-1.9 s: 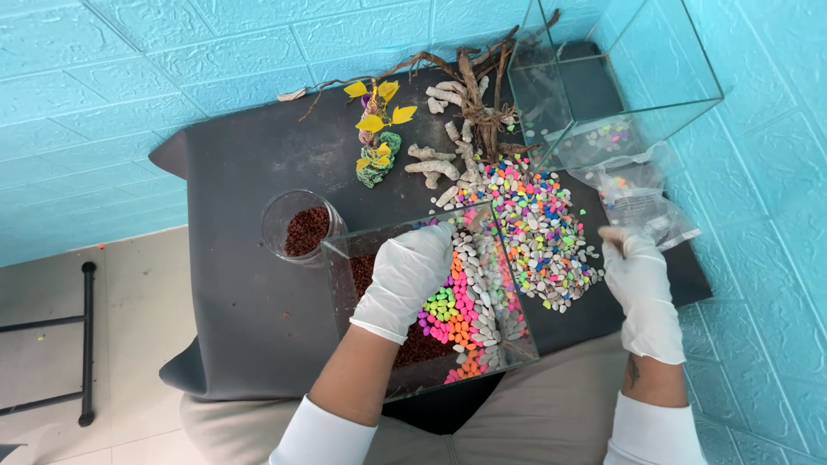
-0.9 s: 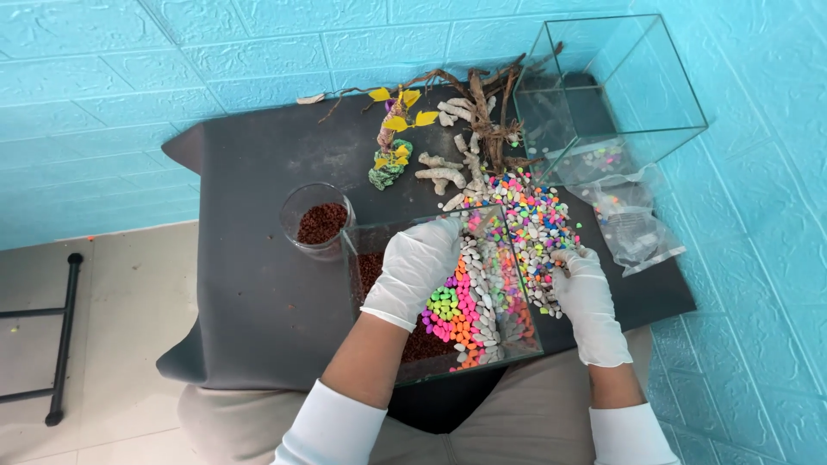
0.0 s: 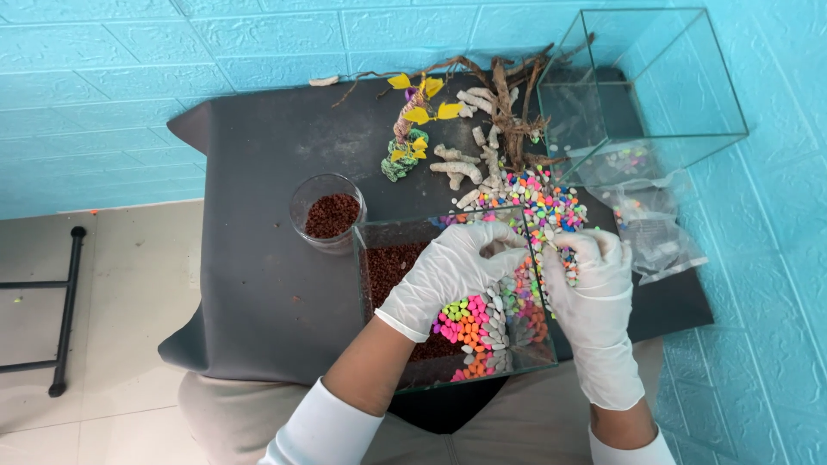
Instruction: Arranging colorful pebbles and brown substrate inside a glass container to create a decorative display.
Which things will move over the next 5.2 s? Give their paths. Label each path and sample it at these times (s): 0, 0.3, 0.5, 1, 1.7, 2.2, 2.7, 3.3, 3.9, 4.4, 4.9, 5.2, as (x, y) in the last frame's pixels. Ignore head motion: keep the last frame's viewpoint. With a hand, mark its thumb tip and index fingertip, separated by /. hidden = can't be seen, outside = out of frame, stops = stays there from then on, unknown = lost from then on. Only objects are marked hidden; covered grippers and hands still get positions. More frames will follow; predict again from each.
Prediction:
small white pebble: (552, 242) (527, 249) (516, 252) hidden hidden hidden hidden hidden hidden hidden hidden hidden
left hand: (519, 257)/(519, 245) (520, 256)/(520, 240) (510, 261)/(513, 250) (470, 290)/(470, 278) (467, 275)/(472, 275) (484, 267)/(475, 260) (487, 264)/(475, 262) (487, 263)/(477, 264) (533, 261)/(530, 243) (523, 259)/(523, 248) (483, 267)/(471, 262) (483, 273)/(468, 259)
right hand: (544, 252)/(553, 243) (521, 255)/(526, 247) (548, 254)/(557, 234) (576, 260)/(602, 237) (559, 263)/(559, 254) (590, 263)/(586, 250) (570, 264)/(577, 253) (572, 258)/(574, 252) (534, 262)/(546, 253) (523, 265)/(539, 253) (564, 259)/(570, 247) (563, 253)/(566, 242)

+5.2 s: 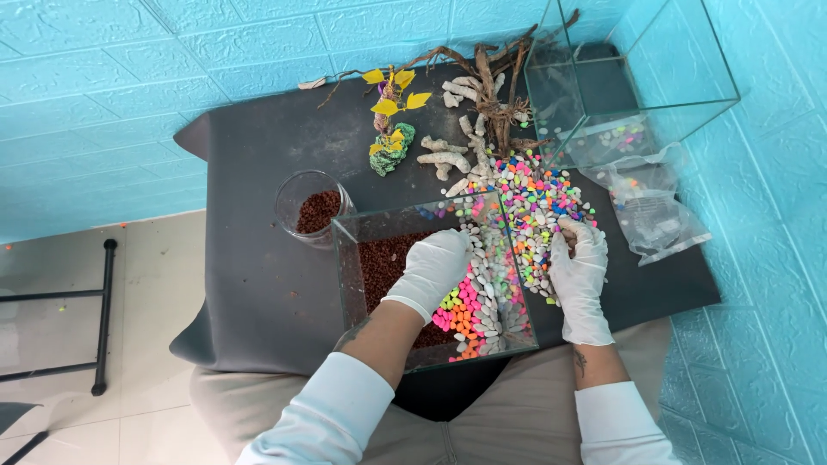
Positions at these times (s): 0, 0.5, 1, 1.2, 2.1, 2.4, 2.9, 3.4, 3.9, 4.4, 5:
left hand: (470, 260)/(457, 247) (464, 256)/(460, 257) (477, 253)/(462, 237) (434, 271)/(427, 252) (403, 251)/(407, 234) (404, 252)/(408, 238) (408, 249)/(409, 237) (404, 245)/(404, 228) (391, 252)/(379, 207) stops
right hand: (556, 235)/(559, 224) (557, 235)/(558, 224) (575, 234)/(568, 223) (567, 237)/(562, 222) (558, 236)/(556, 231) (559, 237)/(554, 229) (541, 241)/(546, 234) (554, 233)/(555, 227) (428, 310)/(426, 301) (463, 369)/(470, 350) (446, 323)/(451, 329)

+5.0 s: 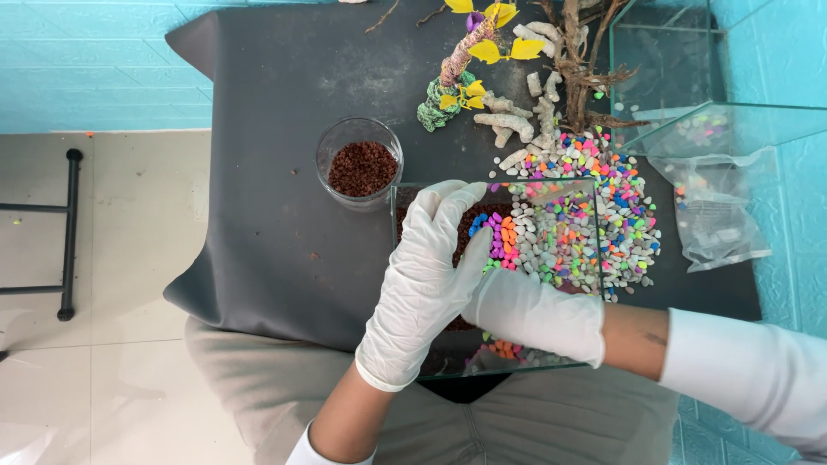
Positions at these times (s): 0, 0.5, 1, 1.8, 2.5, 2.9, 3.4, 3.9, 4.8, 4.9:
left hand: (491, 234)/(487, 181) (492, 237)/(496, 197) (498, 237)/(506, 201) (490, 234)/(491, 192) stops
right hand: (484, 307)/(489, 314) (625, 296)/(623, 280) (591, 297)/(595, 293) (488, 295)/(485, 301) (486, 327)/(489, 320) (477, 323)/(480, 322) (484, 289)/(486, 293) (497, 313)/(495, 304) (497, 297)/(492, 299) (502, 299)/(494, 300)

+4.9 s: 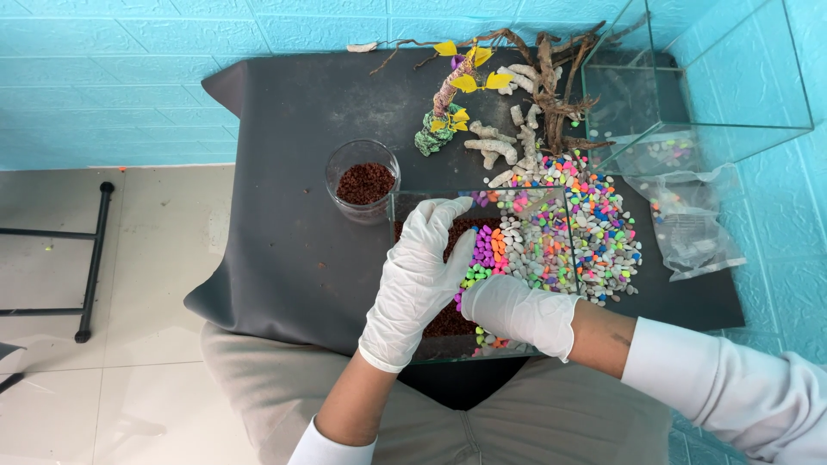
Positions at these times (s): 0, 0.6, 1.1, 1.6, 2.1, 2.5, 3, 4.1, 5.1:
right hand: (494, 313)/(487, 314) (486, 311)/(482, 311) (507, 312)/(500, 310) (496, 326)/(496, 311) (501, 320)/(506, 312) (497, 323)/(506, 313) (471, 324)/(479, 324) (623, 253)/(626, 251) (487, 306)/(476, 308)

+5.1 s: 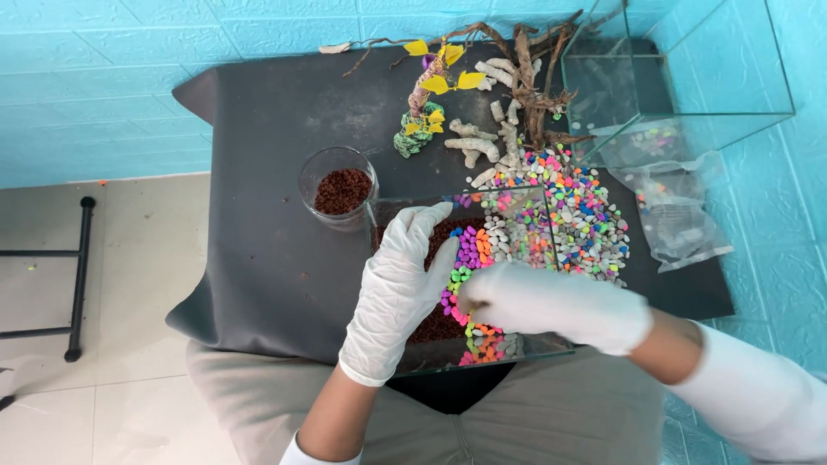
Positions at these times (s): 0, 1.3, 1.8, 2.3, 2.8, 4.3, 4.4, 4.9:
right hand: (473, 311)/(463, 313) (453, 327)/(458, 321) (553, 272)/(543, 268) (615, 281)/(618, 265) (616, 267)/(618, 262) (465, 323)/(468, 319) (462, 315)/(465, 316) (471, 311)/(473, 311)

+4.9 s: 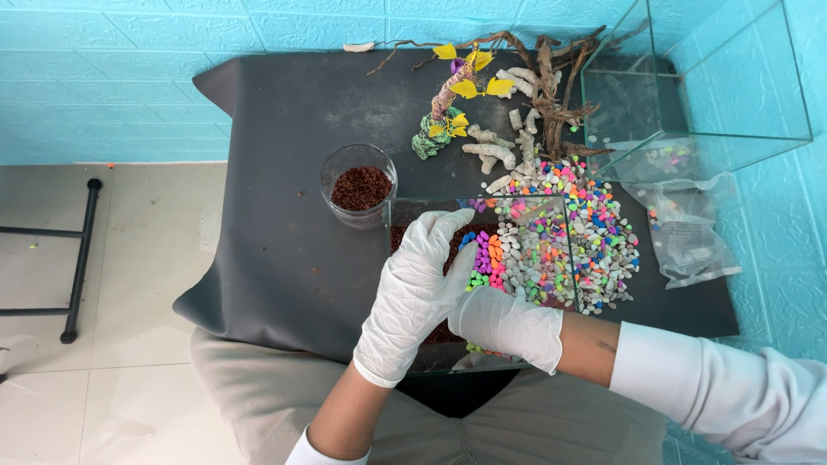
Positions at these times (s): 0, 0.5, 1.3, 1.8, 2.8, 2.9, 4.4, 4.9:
right hand: (474, 318)/(476, 318) (467, 319)/(472, 320) (479, 326)/(473, 324) (527, 267)/(517, 261) (600, 254)/(598, 243) (601, 253)/(599, 242) (461, 319)/(451, 314) (454, 324)/(461, 324)

